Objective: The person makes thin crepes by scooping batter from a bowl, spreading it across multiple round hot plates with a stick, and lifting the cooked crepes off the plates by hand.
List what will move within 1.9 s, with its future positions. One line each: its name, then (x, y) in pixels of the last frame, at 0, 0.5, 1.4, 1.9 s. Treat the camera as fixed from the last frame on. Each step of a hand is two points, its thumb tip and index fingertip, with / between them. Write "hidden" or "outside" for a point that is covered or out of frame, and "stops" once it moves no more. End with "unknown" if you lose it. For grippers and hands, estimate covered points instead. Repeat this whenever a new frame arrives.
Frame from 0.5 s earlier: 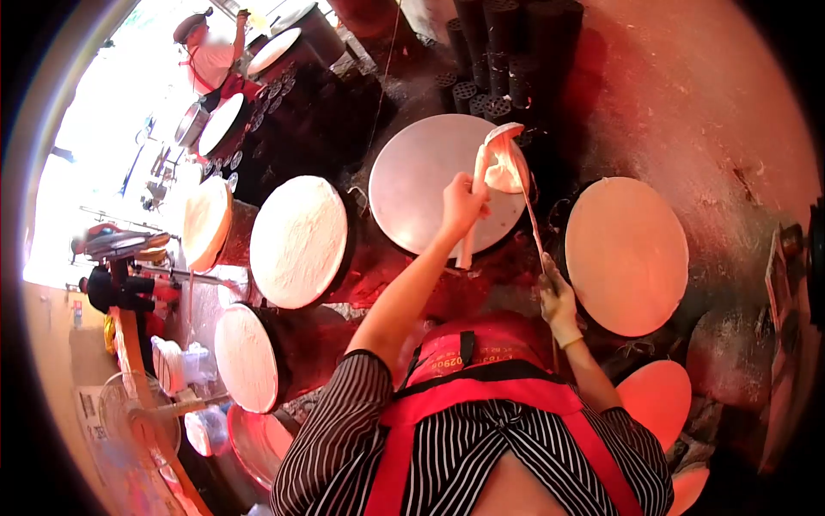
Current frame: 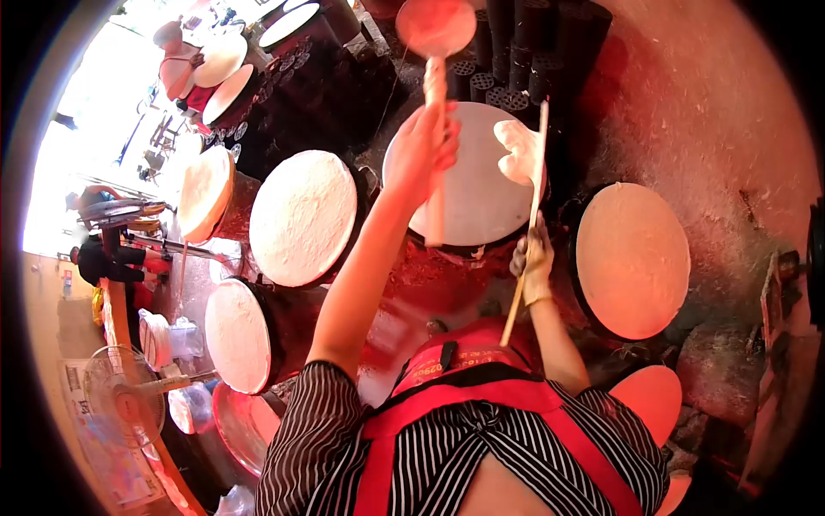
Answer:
wooden-handled ladle: (436, 98) (333, 293) (368, 327) (396, 342)
long wooden spreading stick: (532, 222) (470, 187) (514, 194) (514, 172)
left hand: (437, 111)/(455, 116) (357, 311)/(356, 324) (390, 330)/(392, 336) (420, 343)/(417, 334)
right hand: (529, 227)/(535, 213) (472, 189)/(471, 185) (512, 203)/(511, 190) (516, 180)/(510, 172)

